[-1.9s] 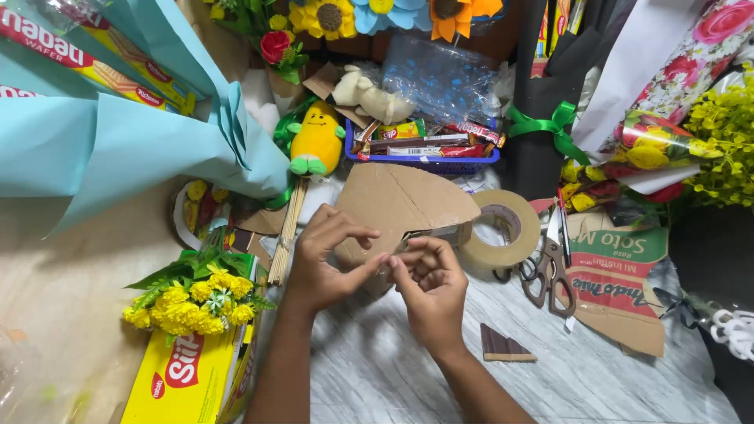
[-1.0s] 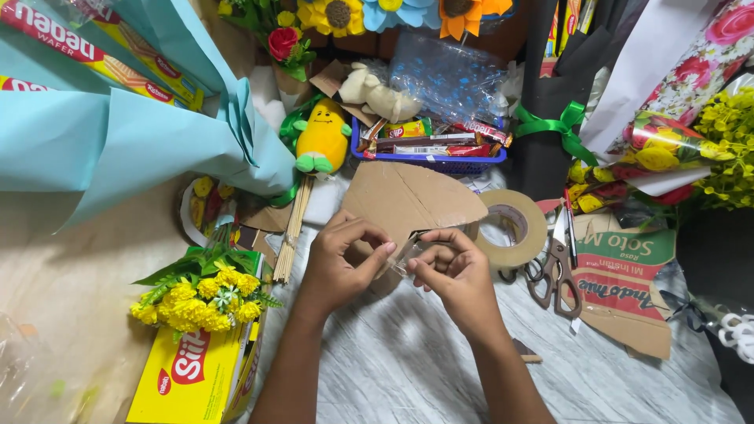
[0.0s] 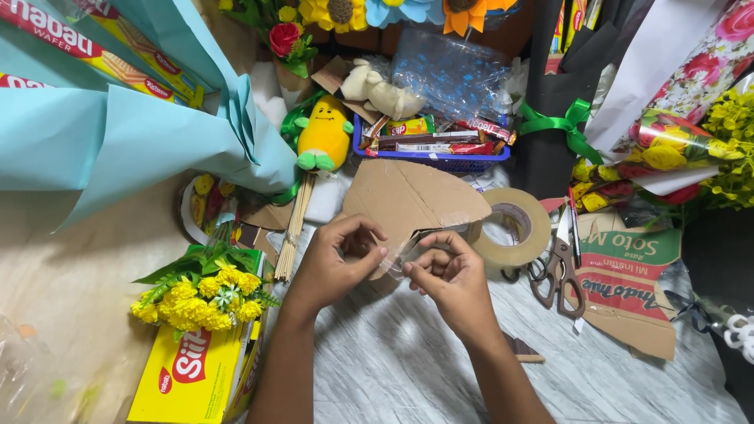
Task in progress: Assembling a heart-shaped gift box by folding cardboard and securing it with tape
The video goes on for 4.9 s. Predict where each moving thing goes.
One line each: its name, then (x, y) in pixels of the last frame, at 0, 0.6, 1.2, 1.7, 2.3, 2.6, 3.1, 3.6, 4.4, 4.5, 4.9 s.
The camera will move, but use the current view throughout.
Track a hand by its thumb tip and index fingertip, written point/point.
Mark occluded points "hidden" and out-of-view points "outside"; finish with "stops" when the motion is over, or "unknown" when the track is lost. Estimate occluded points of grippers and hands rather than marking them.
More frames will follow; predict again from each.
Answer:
left hand: (387, 255)/(388, 242) (382, 251)/(394, 249) (385, 251)/(394, 247) (385, 252)/(395, 249) (387, 251)/(394, 248) (388, 253)/(395, 249) (387, 257)/(392, 245) (389, 258)/(397, 260) (395, 259)/(398, 248) stops
right hand: (404, 268)/(418, 244) (405, 266)/(408, 253) (407, 266)/(405, 244) (407, 269)/(406, 248) (406, 267)/(407, 249) (408, 270)/(407, 250) (405, 269)/(413, 253) (406, 269)/(412, 252) (410, 267)/(402, 248) (409, 267)/(399, 246) (408, 269)/(398, 241)

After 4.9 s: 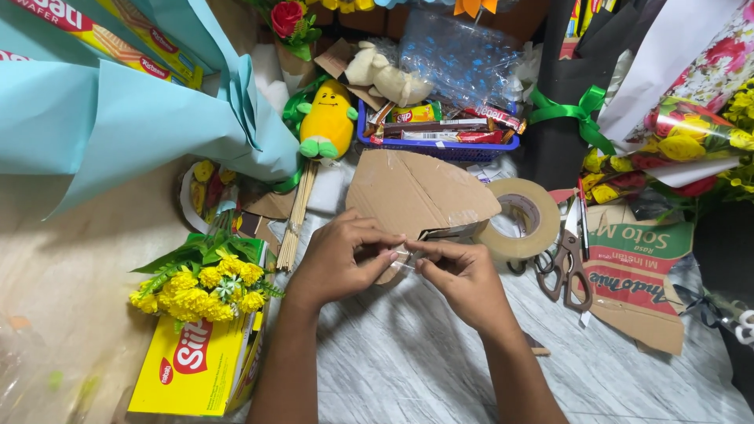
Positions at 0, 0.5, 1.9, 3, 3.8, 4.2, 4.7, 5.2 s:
heart-shaped cardboard box: (415, 204) (415, 204) (415, 204) (418, 206) (415, 207) (414, 206) (420, 201) (444, 210)
left hand: (398, 254)/(403, 244) (397, 254)/(402, 245) (395, 256)/(401, 249) (402, 291)/(416, 223) (407, 281)/(412, 218) (410, 279)/(411, 215) (405, 239)/(392, 186) (415, 238)/(410, 192)
right hand: (415, 261)/(404, 233) (415, 262)/(402, 234) (418, 268)/(407, 242) (419, 268)/(408, 244) (417, 264)/(436, 235) (419, 266)/(433, 231) (420, 273)/(405, 268) (427, 260)/(414, 215)

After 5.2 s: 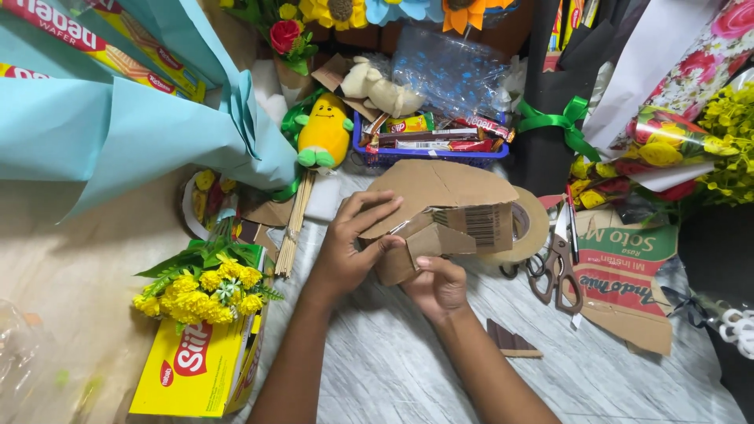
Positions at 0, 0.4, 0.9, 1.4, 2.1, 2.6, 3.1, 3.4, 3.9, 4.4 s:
left hand: (407, 241)/(402, 197) (419, 262)/(425, 219) (417, 258)/(421, 217) (392, 221)/(421, 221) (396, 232)/(423, 230) (392, 226)/(422, 242) (409, 227)/(423, 217) stops
right hand: (421, 263)/(408, 221) (428, 257)/(420, 231) (426, 253)/(413, 224) (430, 245)/(417, 222) (440, 223)/(417, 217) (436, 222)/(416, 215) (441, 224)/(421, 215) (438, 227)/(420, 218) stops

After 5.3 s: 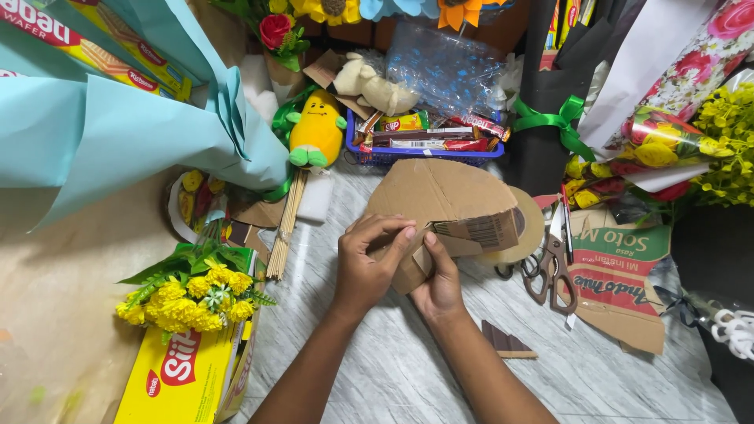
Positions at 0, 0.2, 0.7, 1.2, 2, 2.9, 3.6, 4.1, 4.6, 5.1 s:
left hand: (411, 229)/(415, 225) (412, 230)/(414, 226) (419, 236)/(418, 224) (418, 241)/(418, 234) (416, 250)/(423, 229) (414, 240)/(424, 226) (419, 261)/(424, 227) (421, 262)/(422, 223) (418, 265)/(420, 224) (400, 236)/(422, 223)
right hand: (430, 231)/(415, 224) (430, 232)/(415, 226) (431, 235)/(416, 226) (424, 235)/(412, 230) (422, 231)/(408, 224) (430, 230)/(410, 220) (434, 231)/(410, 221) (423, 237)/(404, 223) (420, 238)/(404, 218) (415, 251)/(409, 227)

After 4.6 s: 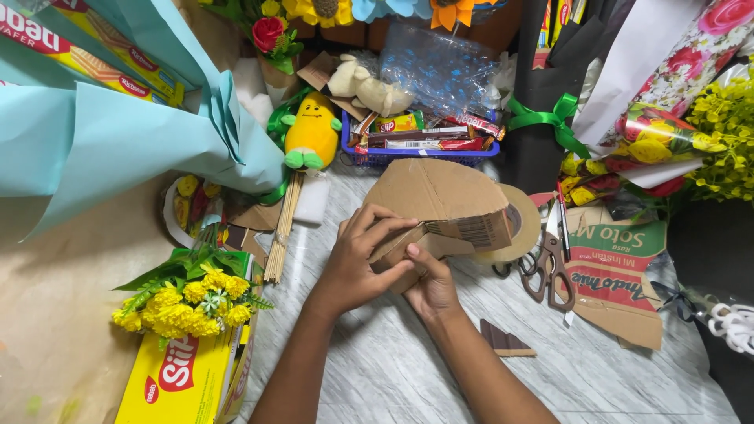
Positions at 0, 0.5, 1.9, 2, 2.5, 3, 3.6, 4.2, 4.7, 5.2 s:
heart-shaped cardboard box: (425, 216) (427, 217) (420, 227) (415, 225) (398, 225) (404, 228) (404, 226) (398, 217) (413, 215) (403, 213)
left hand: (415, 265)/(416, 225) (396, 237)/(418, 224) (371, 219)/(357, 178) (368, 215)/(351, 176) (340, 208)/(332, 176) (345, 213)/(336, 176) (348, 214)/(332, 173) (340, 211)/(321, 174) (366, 217)/(373, 184) (346, 205)/(373, 190)
right hand: (416, 239)/(401, 219) (413, 251)/(406, 227) (433, 276)/(418, 238) (431, 268)/(418, 219) (459, 240)/(466, 192) (476, 235)/(468, 198) (454, 233)/(471, 198) (473, 222)/(453, 191) (465, 234)/(457, 181) (378, 259)/(407, 187)

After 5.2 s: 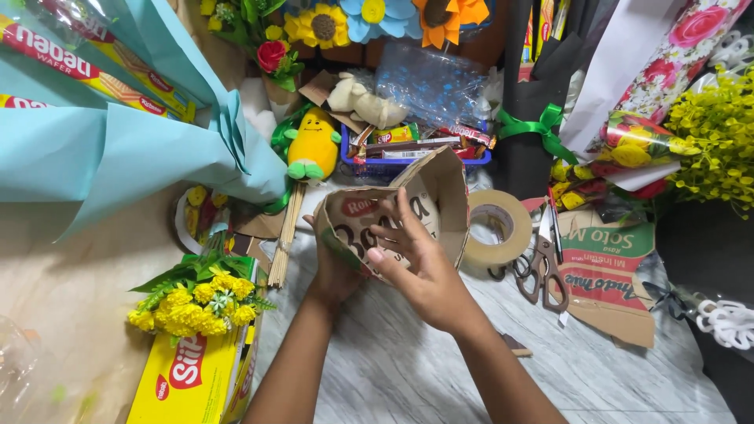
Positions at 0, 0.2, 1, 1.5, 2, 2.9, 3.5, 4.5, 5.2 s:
heart-shaped cardboard box: (398, 218) (403, 226) (401, 238) (397, 229) (411, 223) (420, 204) (430, 209) (405, 194) (407, 198)
left hand: (344, 211)/(370, 197) (336, 207)/(373, 199) (324, 227)/(351, 207) (330, 226)/(343, 194) (354, 222)/(341, 186) (403, 256)/(361, 202) (406, 261)/(369, 209) (383, 235)/(343, 198) (380, 238)/(347, 198)
right hand: (372, 257)/(399, 191) (371, 296)/(359, 231) (405, 261)/(403, 239) (445, 246)/(470, 201) (460, 242)/(470, 208) (440, 254)/(461, 218) (423, 270)/(429, 248) (428, 255)/(417, 239) (409, 254)/(402, 259)

